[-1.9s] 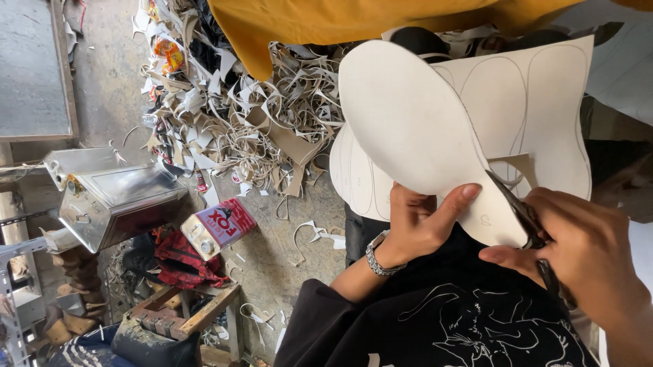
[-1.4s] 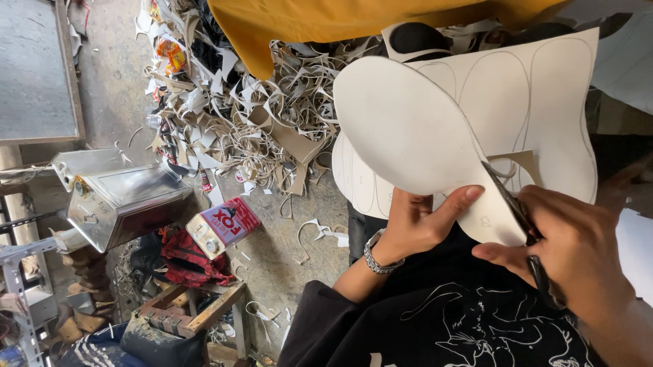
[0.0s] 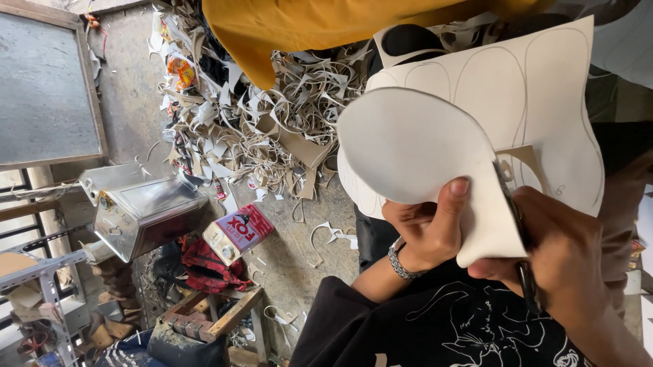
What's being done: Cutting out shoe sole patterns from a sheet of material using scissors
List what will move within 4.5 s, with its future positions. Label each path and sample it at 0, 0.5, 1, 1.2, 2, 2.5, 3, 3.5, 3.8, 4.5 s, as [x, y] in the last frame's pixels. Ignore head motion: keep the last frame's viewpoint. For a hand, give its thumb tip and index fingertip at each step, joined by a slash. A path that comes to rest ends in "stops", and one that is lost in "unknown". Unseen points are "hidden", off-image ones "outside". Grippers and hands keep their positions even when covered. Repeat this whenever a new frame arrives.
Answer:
black-handled scissors: [519, 234] [526, 237] [522, 234] [529, 234] [543, 223] [554, 217] [564, 212] [576, 199] [555, 176] [532, 146]
white cut-out insole: [434, 163] [446, 171] [439, 169] [450, 168] [467, 165] [478, 162] [490, 161] [474, 149] [488, 82] outside
left hand: [462, 182]/[447, 217] [468, 192]/[455, 221] [473, 195]/[449, 233] [481, 197]/[444, 237] [489, 197]/[459, 235] [492, 199]/[462, 232] [499, 202]/[465, 238] [485, 185]/[459, 221] [484, 127]/[465, 162] outside
right hand: [470, 267]/[512, 234] [490, 289]/[516, 240] [471, 278]/[524, 244] [481, 281]/[531, 240] [490, 272]/[544, 231] [505, 277]/[555, 227] [516, 272]/[557, 219] [536, 240]/[550, 203] [518, 185]/[524, 171] [519, 131]/[496, 124]

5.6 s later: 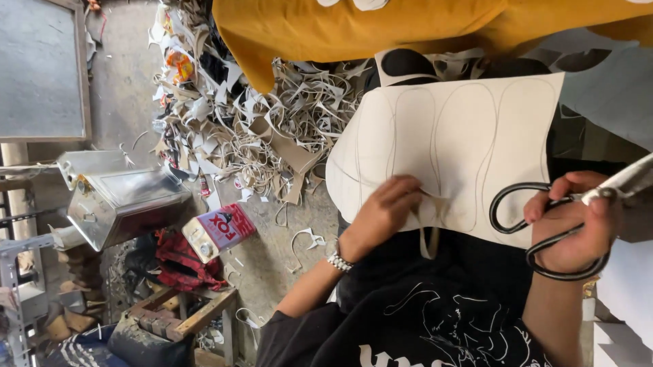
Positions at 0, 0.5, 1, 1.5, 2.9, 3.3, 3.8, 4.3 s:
black-handled scissors: [576, 209] [531, 207] [518, 222] [581, 287] [563, 252] [565, 249] [558, 238] [568, 260]
white sheet with traced sole outlines: [449, 153] [449, 153] [437, 157] [468, 144] [477, 147] [476, 147] [473, 150] [466, 148]
left hand: [404, 196]/[412, 193] [365, 220]/[374, 218] [434, 238]/[436, 243] [503, 207]/[509, 217] [526, 208]/[525, 237] [525, 206]/[523, 237] [528, 215]/[517, 246] [525, 208]/[519, 247]
right hand: [593, 200]/[570, 181] [555, 201]/[508, 192] [524, 216]/[507, 213] [552, 292]/[557, 295] [533, 254]/[541, 250] [533, 249]/[557, 262] [531, 229]/[539, 240] [544, 256]/[538, 255]

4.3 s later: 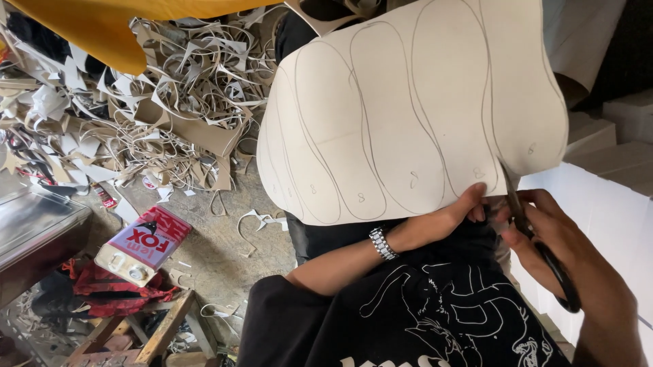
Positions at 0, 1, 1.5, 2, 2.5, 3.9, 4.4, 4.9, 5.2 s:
black-handled scissors: [523, 224] [520, 228] [507, 219] [500, 218] [503, 209] [525, 209] [531, 206] [519, 206] [525, 229]
white sheet with traced sole outlines: [410, 117] [404, 113] [416, 121] [423, 120] [443, 109] [451, 134] [459, 136] [451, 138] [448, 137]
left hand: [483, 184]/[479, 221] [475, 192]/[467, 229] [476, 200]/[463, 232] [471, 210]/[451, 237] [468, 198]/[493, 179] [475, 221]/[518, 201] [472, 226]/[522, 206] [468, 218]/[516, 198] [488, 221]/[524, 202]
right hand: [504, 226]/[493, 219] [509, 233]/[506, 243] [497, 221]/[481, 228] [487, 218]/[468, 228] [494, 217]/[477, 222] [518, 220]/[493, 192] [517, 216]/[495, 190] [502, 208]/[493, 207] [500, 228]/[497, 225]

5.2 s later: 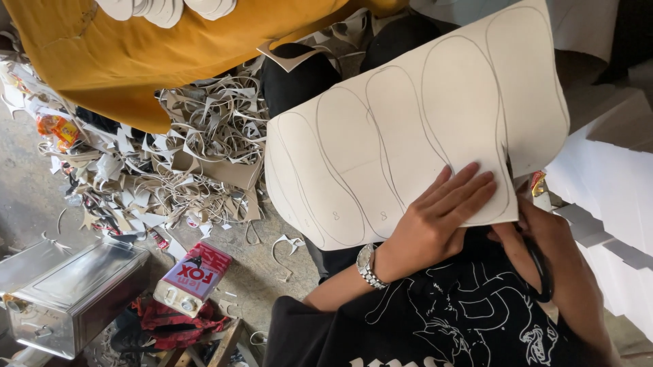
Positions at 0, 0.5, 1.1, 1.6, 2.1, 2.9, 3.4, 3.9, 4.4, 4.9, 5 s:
black-handled scissors: [520, 214] [519, 203] [517, 197] [519, 223] [519, 207] [519, 191] [516, 187] [513, 177] [513, 170] [515, 167] [516, 164]
white sheet with traced sole outlines: [413, 138] [416, 140] [415, 140] [414, 140] [409, 140] [413, 140] [419, 158] [416, 149] stops
left hand: [468, 211]/[491, 186] [468, 214]/[494, 188] [468, 214]/[494, 190] [489, 210]/[506, 183] [486, 205]/[497, 177] [489, 214]/[502, 188] [516, 92]/[467, 51] [502, 81]/[452, 92] [501, 81]/[448, 90] [501, 92]/[457, 95] [502, 89]/[459, 94]
right hand: [492, 217]/[494, 214] [511, 201]/[505, 236] [505, 199]/[497, 215] [490, 204]/[485, 184] [518, 208]/[501, 227] [513, 190]/[487, 173] [502, 188]/[504, 200] [489, 188]/[507, 190] [493, 183]/[507, 178] [490, 182]/[503, 168] [494, 180]/[511, 167]

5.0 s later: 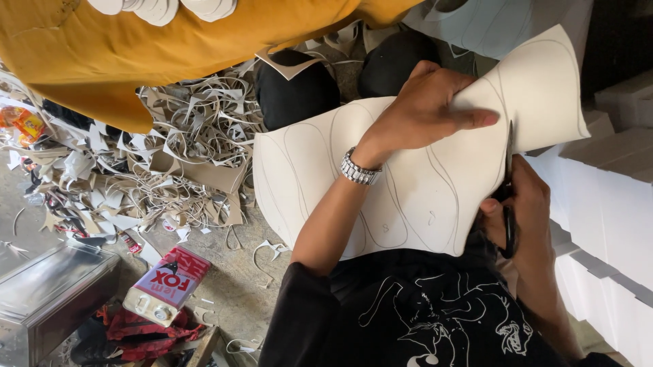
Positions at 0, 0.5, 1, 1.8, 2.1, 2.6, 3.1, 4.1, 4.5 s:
black-handled scissors: [507, 188] [505, 195] [505, 208] [506, 192] [506, 186] [512, 178] [517, 175] [519, 158] [516, 145]
left hand: [499, 118]/[457, 118] [498, 114]/[454, 116] [496, 113]/[452, 118] [495, 114]/[444, 111] [494, 115]/[450, 114] [497, 120]/[467, 109] [498, 123]/[462, 98] [497, 130]/[463, 98] [496, 131]/[470, 93]
right hand: [488, 203]/[500, 189] [491, 207]/[490, 195] [488, 205]/[483, 175] [485, 205]/[503, 215] [484, 199]/[505, 208] [488, 194]/[515, 202] [491, 187]/[519, 188] [487, 171]/[529, 177] [486, 158]/[518, 160]

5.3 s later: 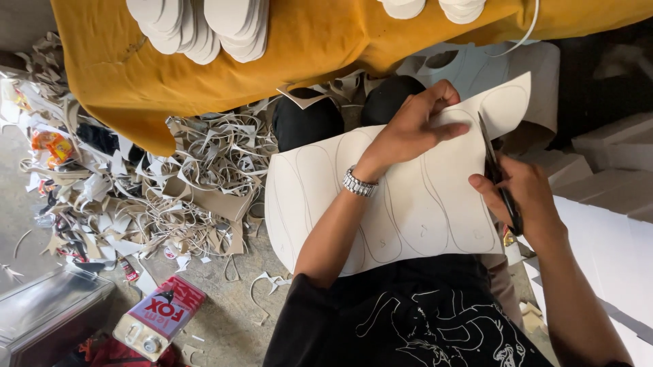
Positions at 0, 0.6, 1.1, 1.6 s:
left hand: [467, 125]/[451, 114] [471, 131]/[458, 115] [478, 133]/[478, 103] [494, 88]/[494, 93]
right hand: [473, 178]/[486, 178] [466, 169]/[485, 175] [461, 166]/[502, 180] [471, 184]/[489, 189]

